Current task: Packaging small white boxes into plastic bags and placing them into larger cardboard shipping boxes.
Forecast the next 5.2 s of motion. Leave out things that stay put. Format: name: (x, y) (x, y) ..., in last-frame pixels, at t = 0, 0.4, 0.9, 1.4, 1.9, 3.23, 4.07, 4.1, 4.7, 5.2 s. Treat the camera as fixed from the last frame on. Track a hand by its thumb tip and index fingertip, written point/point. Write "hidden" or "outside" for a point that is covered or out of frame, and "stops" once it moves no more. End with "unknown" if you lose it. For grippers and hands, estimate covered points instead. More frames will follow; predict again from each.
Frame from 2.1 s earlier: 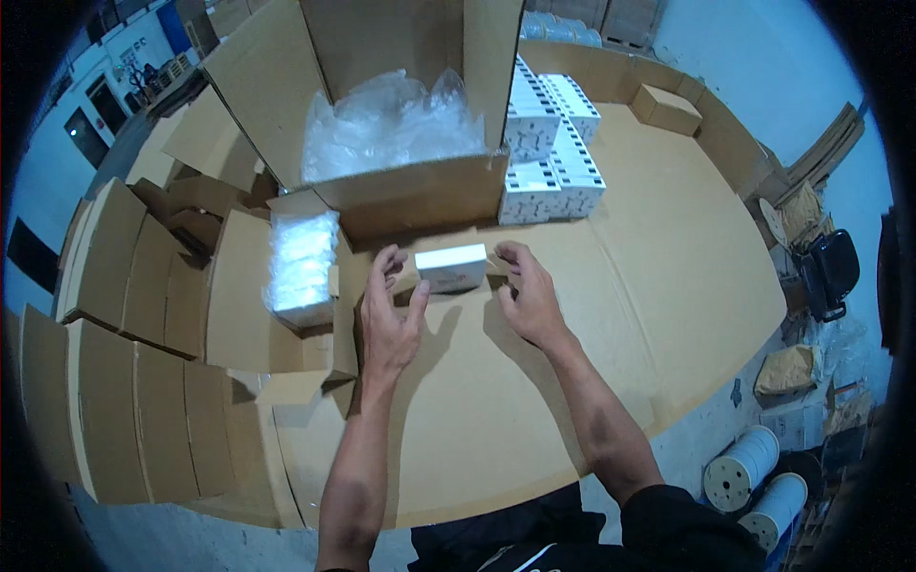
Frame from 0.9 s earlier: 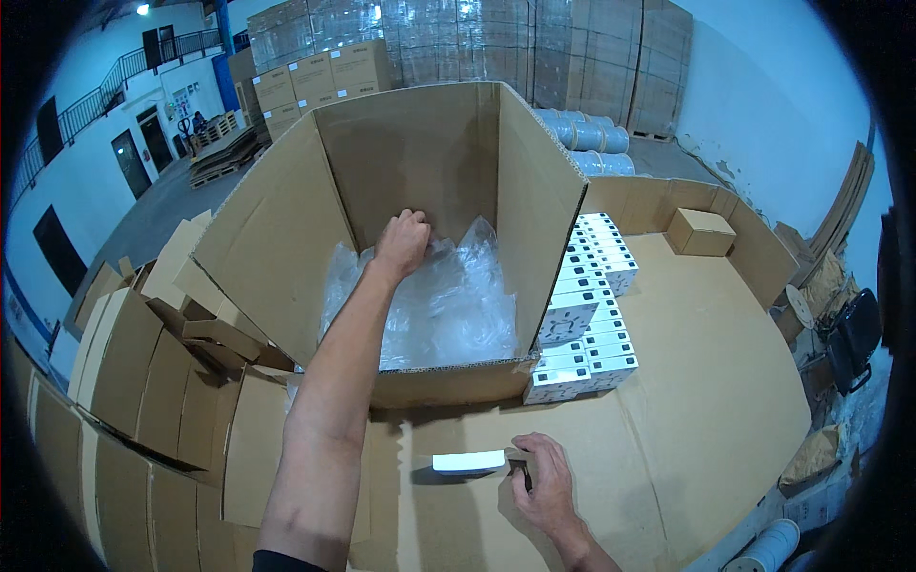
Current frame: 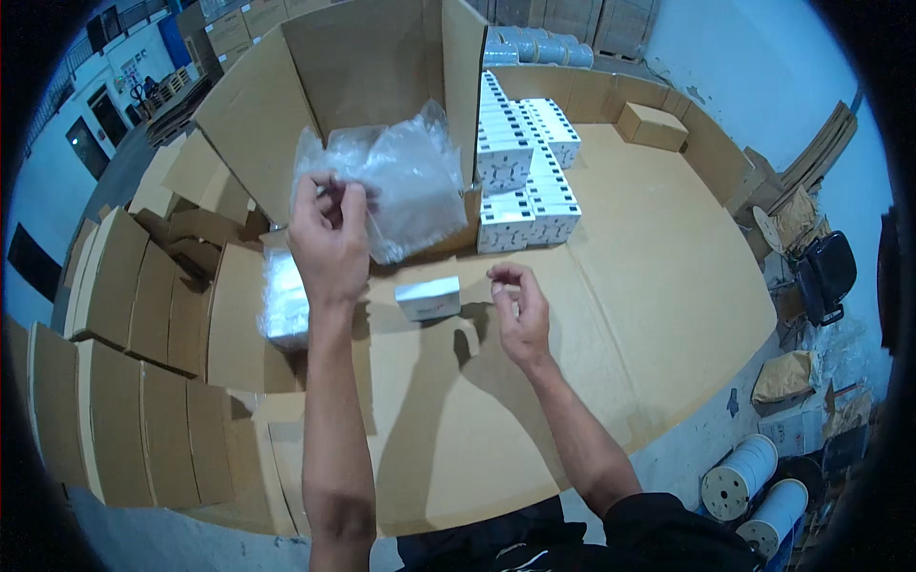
clear plastic bag: (401, 193) (455, 353) (451, 364) (448, 364) (437, 363) (443, 351) (429, 350) (431, 352) (433, 355) (429, 360)
left hand: (354, 183)/(351, 182) (414, 330)/(413, 326) (413, 338)/(410, 336) (409, 337)/(392, 326) (401, 334)/(408, 342) (387, 332)/(396, 331) (374, 331)/(379, 333) (377, 331)/(381, 333) (381, 332)/(383, 333) (378, 321)/(391, 329)
right hand: (495, 289)/(495, 271) (467, 315)/(466, 298) (470, 315)/(469, 316) (465, 312)/(467, 311) (465, 327)/(468, 334) (472, 331)/(469, 334) (460, 330)/(458, 337) (462, 327)/(458, 334) (472, 322)/(467, 340) (468, 327)/(466, 343)

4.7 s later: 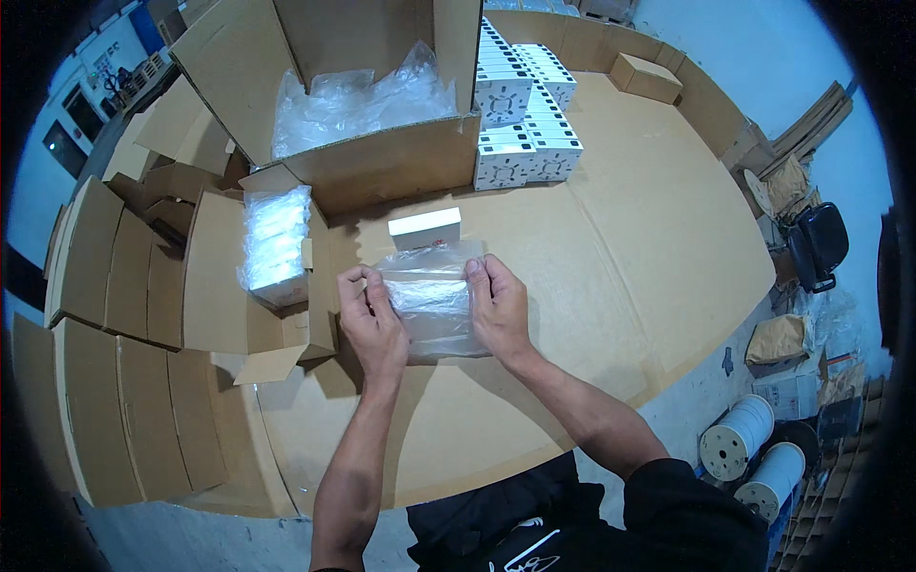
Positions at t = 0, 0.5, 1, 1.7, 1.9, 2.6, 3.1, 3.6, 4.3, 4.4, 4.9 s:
small white box: (425, 229) (425, 229) (425, 229) (425, 229) (425, 229) (425, 229) (425, 229) (425, 229) (425, 231) (424, 230) (451, 177)
clear plastic bag: (431, 299) (426, 305) (435, 296) (435, 292) (435, 290) (427, 293) (424, 294) (430, 294) (428, 280) stops
left hand: (372, 275)/(375, 278) (369, 266)/(383, 274) (411, 280)/(408, 278) (443, 305)/(413, 265) (441, 306)/(414, 264) (436, 299)/(403, 269) (431, 296)/(403, 269) (454, 320)/(415, 270) (442, 313)/(399, 264) stops
right hand: (471, 260)/(467, 282) (467, 265)/(465, 285) (467, 260)/(464, 275) (453, 264)/(448, 229) (445, 265)/(439, 233) (441, 273)/(441, 264) (430, 279)/(428, 264) (422, 260)/(419, 253) (463, 240)/(443, 211) (461, 242)/(441, 214) (481, 194)/(494, 181)

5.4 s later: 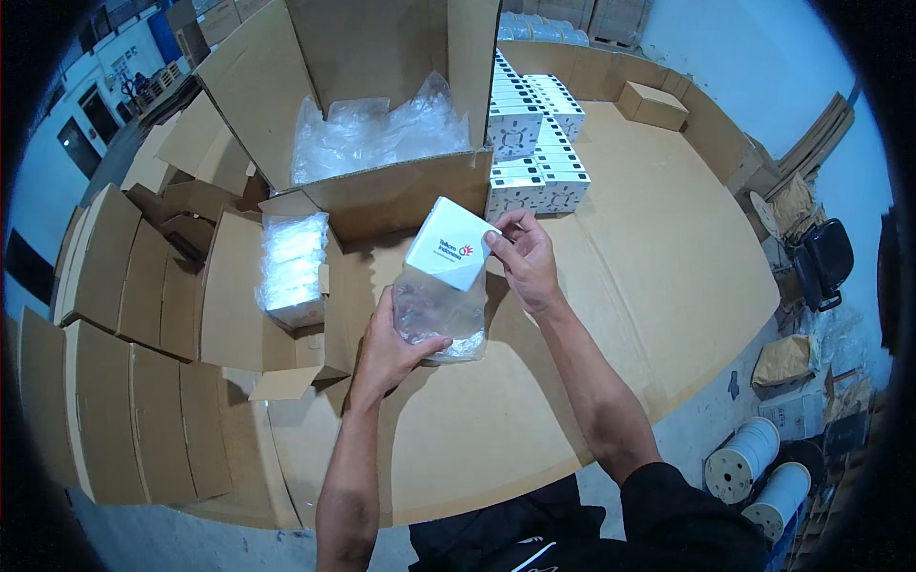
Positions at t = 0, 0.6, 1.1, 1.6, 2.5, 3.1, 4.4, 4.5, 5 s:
small white box: (451, 245) (445, 280) (428, 279) (431, 304) stops
clear plastic bag: (439, 310) (444, 313) (433, 308) (430, 300) stops
left hand: (450, 340)/(418, 291) (452, 329)/(423, 290) (406, 287)/(408, 282) (386, 280)/(399, 268) (416, 291)/(411, 274) (402, 285)/(397, 291) (399, 285)/(380, 278) (416, 296)/(409, 284) (429, 299)/(416, 275)
right hand: (488, 235)/(496, 225) (468, 255)/(476, 245) (461, 262)/(460, 258) (466, 256)/(460, 256) (448, 287)/(442, 271) (454, 277)/(456, 281) (446, 302)/(438, 278) (447, 304)/(439, 279) (451, 299)/(446, 279)

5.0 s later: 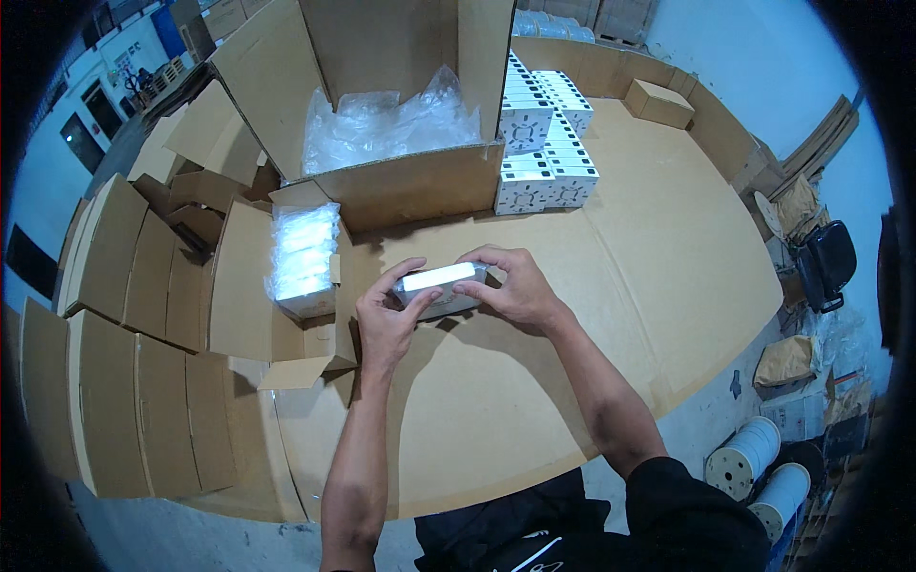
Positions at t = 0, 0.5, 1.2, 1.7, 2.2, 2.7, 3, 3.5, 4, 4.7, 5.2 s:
small white box: (439, 289) (439, 272) (305, 289) (300, 307) stops
clear plastic bag: (439, 289) (439, 271) (304, 288) (299, 306) stops
small white box: (578, 119) (578, 119) (578, 119) (578, 119) (578, 119) (578, 119) (578, 119) (578, 119) (574, 114) (612, 218) (466, 260)
left hand: (437, 291)/(425, 267) (435, 321)/(404, 288) (433, 428)/(407, 393) (432, 426)/(408, 393) (430, 426)/(406, 392) (449, 360)/(437, 323) (442, 299)/(437, 269) (442, 285)/(441, 256) (441, 283)/(441, 255) (450, 287)/(445, 264) (422, 266)/(429, 257)
right hand: (459, 291)/(455, 271) (467, 269)/(462, 249) (350, 286)/(341, 262) (332, 302)/(319, 282) (338, 308)/(335, 292) (464, 276)/(456, 262) (561, 174)/(556, 163) (577, 132)/(572, 112) (576, 136)/(568, 122) (608, 231)/(609, 210) (480, 268)/(471, 245)

